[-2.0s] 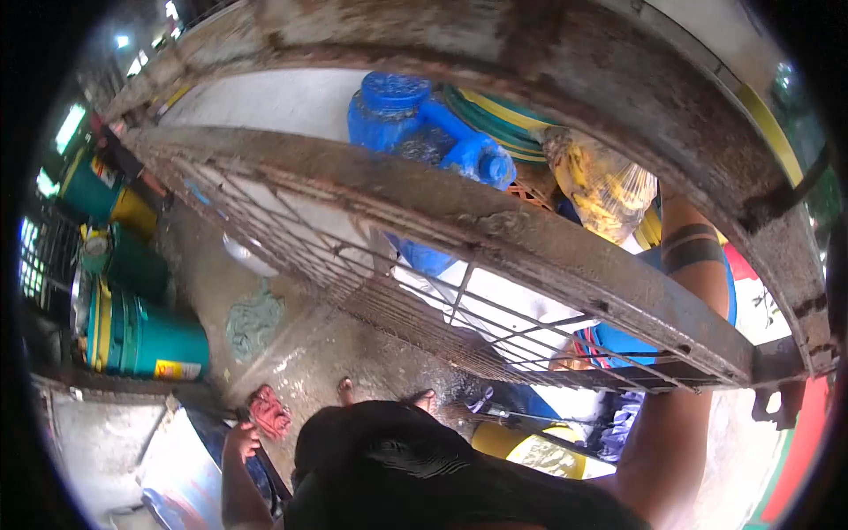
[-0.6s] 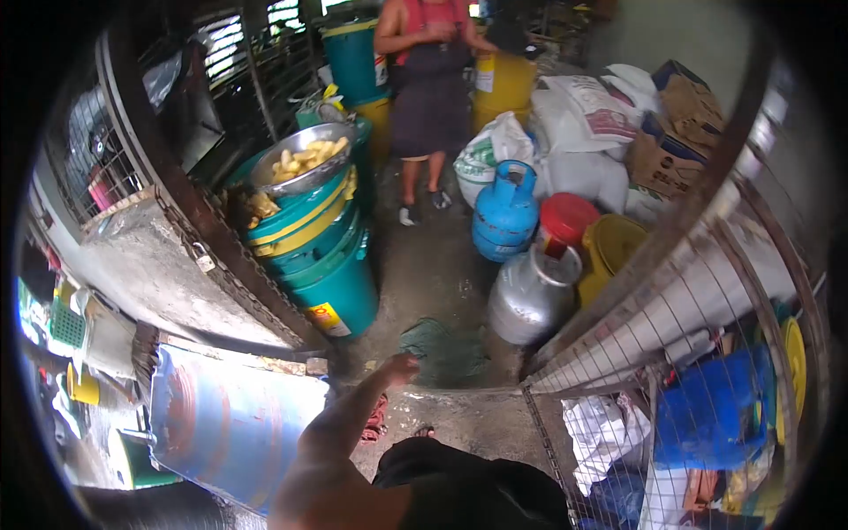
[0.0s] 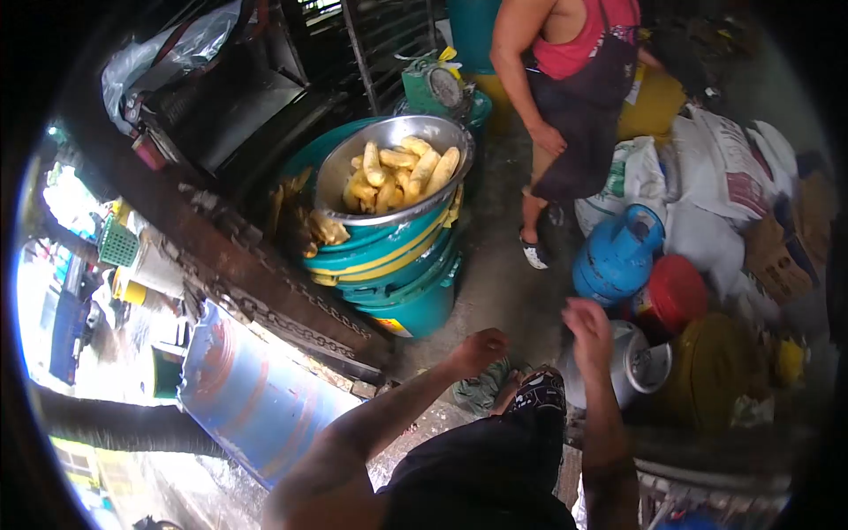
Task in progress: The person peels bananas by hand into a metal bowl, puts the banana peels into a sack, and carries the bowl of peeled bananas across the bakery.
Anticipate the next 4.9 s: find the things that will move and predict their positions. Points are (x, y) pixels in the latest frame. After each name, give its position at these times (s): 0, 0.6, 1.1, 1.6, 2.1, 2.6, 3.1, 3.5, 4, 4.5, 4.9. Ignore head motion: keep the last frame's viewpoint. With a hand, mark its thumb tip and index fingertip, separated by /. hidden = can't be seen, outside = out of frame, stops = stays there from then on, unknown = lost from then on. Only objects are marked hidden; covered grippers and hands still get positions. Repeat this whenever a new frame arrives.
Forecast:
metal bowl: (395, 170) (400, 182) (418, 95) (389, 82) (353, 146) (359, 156) (341, 138) stops
pile of peeled bananas: (398, 176) (398, 173) (403, 88) (381, 73) (352, 136) (356, 148) (342, 141) stops
bunch of banana peels: (305, 220) (305, 220) (298, 209) (307, 224) (299, 219) (265, 308) (349, 507) outside outside outside outside
left hand: (502, 354)/(504, 343) (381, 288)/(365, 280) (320, 175)/(286, 157) (298, 197)/(278, 191) (289, 170)/(261, 178) (221, 213)/(206, 274) outside outside unknown
right hand: (573, 317)/(573, 305) (457, 188)/(450, 198) (491, 92)/(476, 109) (453, 70)/(447, 78) (409, 111)/(410, 120) (401, 119)/(405, 117) (283, 222)/(268, 222) (302, 234)/(292, 228) (274, 521)/outside outside outside

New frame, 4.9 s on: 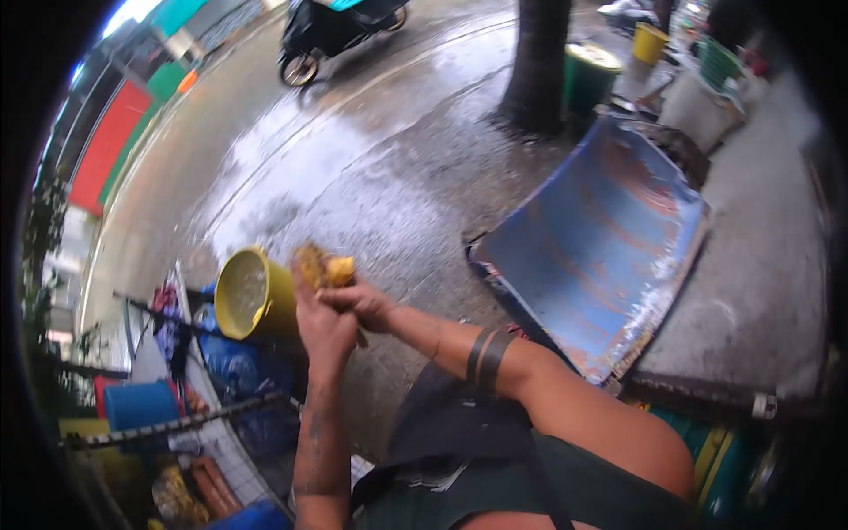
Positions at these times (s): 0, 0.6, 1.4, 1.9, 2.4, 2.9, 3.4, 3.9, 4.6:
bunch of banana peels: (325, 273) (335, 194) (297, 189) (293, 193) (566, 303) (594, 508) outside outside hidden
left hand: (351, 299)/(300, 261) (336, 196)/(310, 192) (274, 196)/(276, 193) (246, 198)/(258, 199) (306, 344)/(304, 341) (481, 300)/(477, 290) (661, 458)/(664, 450) (748, 498)/(752, 495) (762, 459)/(753, 455)
right hand: (322, 297)/(313, 278) (341, 205)/(331, 207) (321, 175)/(311, 184) (324, 166)/(305, 170) (593, 325)/(579, 282) (591, 526)/(599, 499) outside outside unknown

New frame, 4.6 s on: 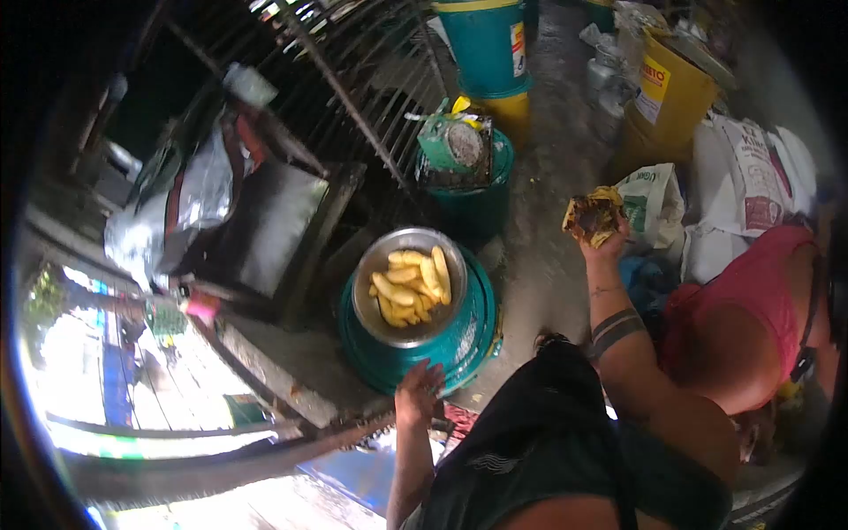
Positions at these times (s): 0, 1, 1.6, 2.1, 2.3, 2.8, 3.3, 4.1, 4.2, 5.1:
metal bowl: (411, 286) (442, 136) (432, 107) (434, 102) (438, 95) (454, 64) stops
pile of peeled bananas: (411, 286) (444, 137) (434, 109) (437, 104) (440, 97) (455, 66) stops
bunch of banana peels: (594, 216) (601, 91) (602, 69) (606, 64) (603, 58) (595, 44) (559, 20) outside outside (428, 5)
left hand: (418, 369)/(424, 360) (453, 158)/(445, 160) (443, 129)/(442, 138) (441, 135)/(439, 147) (439, 130)/(441, 141) (454, 130)/(449, 135) (535, 80)/(537, 91) (530, 67)/(532, 73) (525, 64)/(528, 70) (442, 21)/(441, 22)
right hand: (620, 210)/(608, 192) (614, 84)/(602, 83) (608, 60)/(600, 65) (615, 58)/(609, 61) (609, 51)/(603, 54) (603, 37)/(600, 42) (564, 17)/(556, 19) outside outside (432, 5)/(429, 7)

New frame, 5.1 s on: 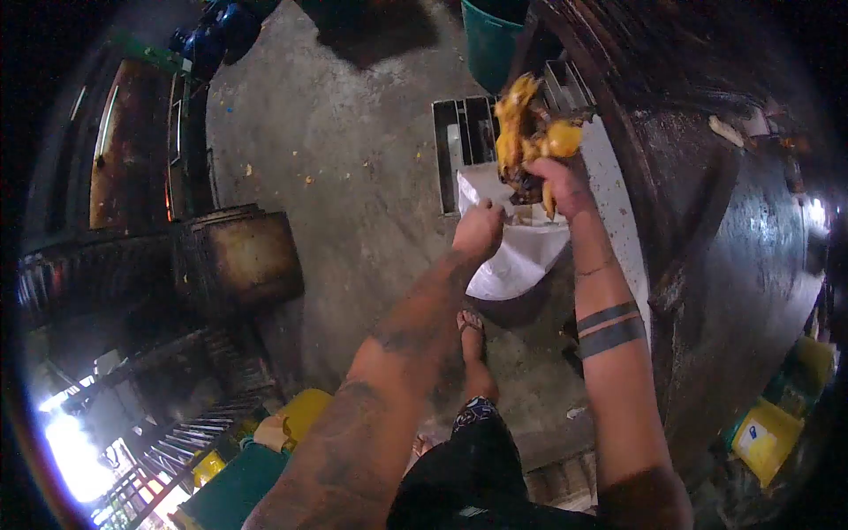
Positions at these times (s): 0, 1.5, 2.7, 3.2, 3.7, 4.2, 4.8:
metal bowl: (181, 492) (181, 492) (181, 494) (179, 472) outside outside outside
pile of peeled bananas: (183, 491) (183, 491) (183, 492) (182, 471) outside outside outside
left hand: (497, 223)/(498, 217) outside (280, 529)/(282, 525) outside (266, 502)/(268, 499) (296, 514)/(297, 508) (403, 504)/(407, 492)
right hand: (530, 168)/(526, 147) (306, 472)/(299, 462) (176, 497)/(178, 492) (187, 480)/(186, 477) outside outside outside

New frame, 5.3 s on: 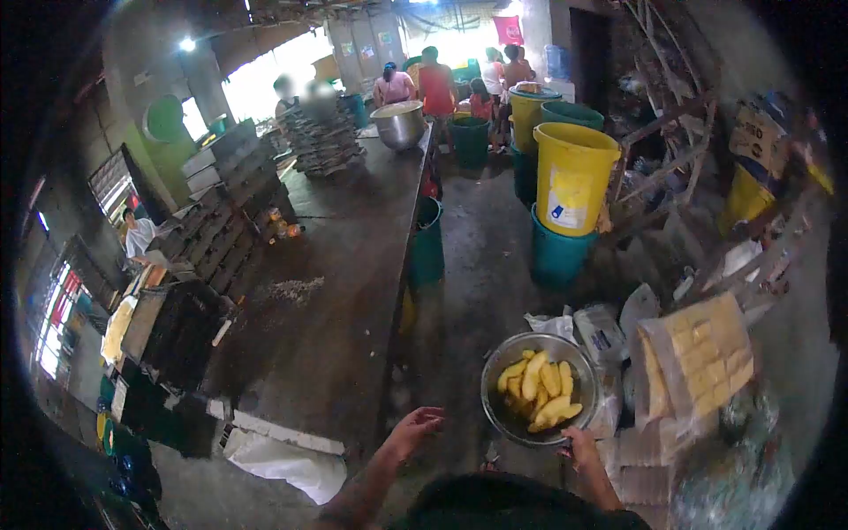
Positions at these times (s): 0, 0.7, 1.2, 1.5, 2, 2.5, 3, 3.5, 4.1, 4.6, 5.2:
metal bowl: (539, 388) (509, 239) (485, 186) (481, 159) (472, 150) (432, 130) (400, 125) (340, 132) (288, 147) (257, 166) (233, 176)
pile of peeled bananas: (539, 390) (511, 242) (485, 189) (481, 162) (472, 151) (431, 131) (399, 126) (339, 133) (287, 148) (257, 166) (233, 176)
left hand: (434, 420)/(442, 411) (445, 194)/(442, 201) (452, 169)/(450, 173) (450, 155)/(448, 160) (443, 100)/(439, 102) (420, 109)/(417, 113) (390, 109)/(387, 113) (344, 112)/(339, 118) (289, 129)/(283, 134) (256, 148)/(251, 153) (225, 165)/(221, 168)
right hand: (566, 431)/(566, 435) (530, 233)/(530, 236) (503, 177)/(502, 181) (495, 148)/(493, 150) (489, 129)/(488, 132) (445, 105)/(444, 109) (406, 104)/(406, 107) (344, 110)/(346, 113) (294, 126)/(295, 129) (263, 148)/(264, 151) (238, 158)/(239, 161)

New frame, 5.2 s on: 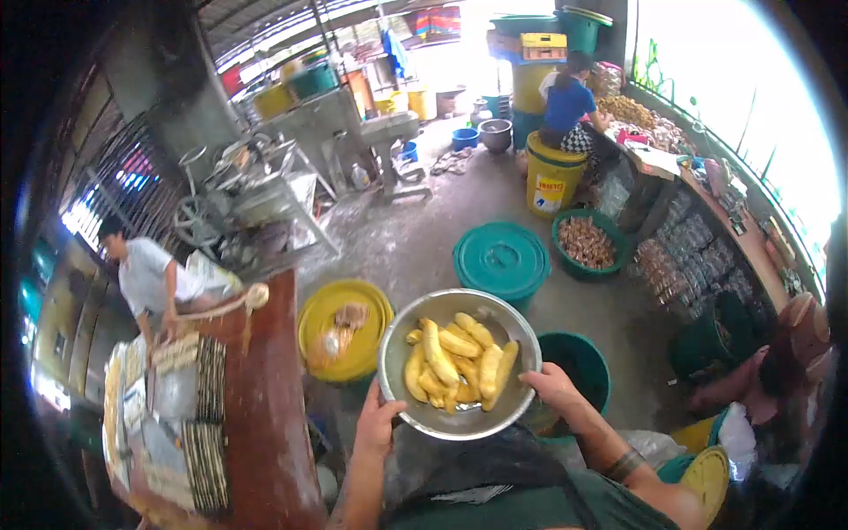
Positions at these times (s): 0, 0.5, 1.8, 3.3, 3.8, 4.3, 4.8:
metal bowl: (458, 364) (400, 219) (448, 104) (488, 121) stops
pile of peeled bananas: (457, 363) (400, 223) (446, 109) (492, 123) (494, 125) stops
left hand: (403, 406)/(390, 371) (360, 241)/(353, 230) (428, 110)/(432, 113) (486, 120)/(477, 124) (488, 120)/(478, 126) (486, 120)/(476, 124) (482, 119)/(472, 124)
right hand: (523, 378)/(519, 378) (441, 229)/(442, 236) (469, 99)/(475, 103) (490, 131)/(486, 130) (494, 132)/(493, 133) (491, 131)/(489, 129) (496, 132)/(496, 132)

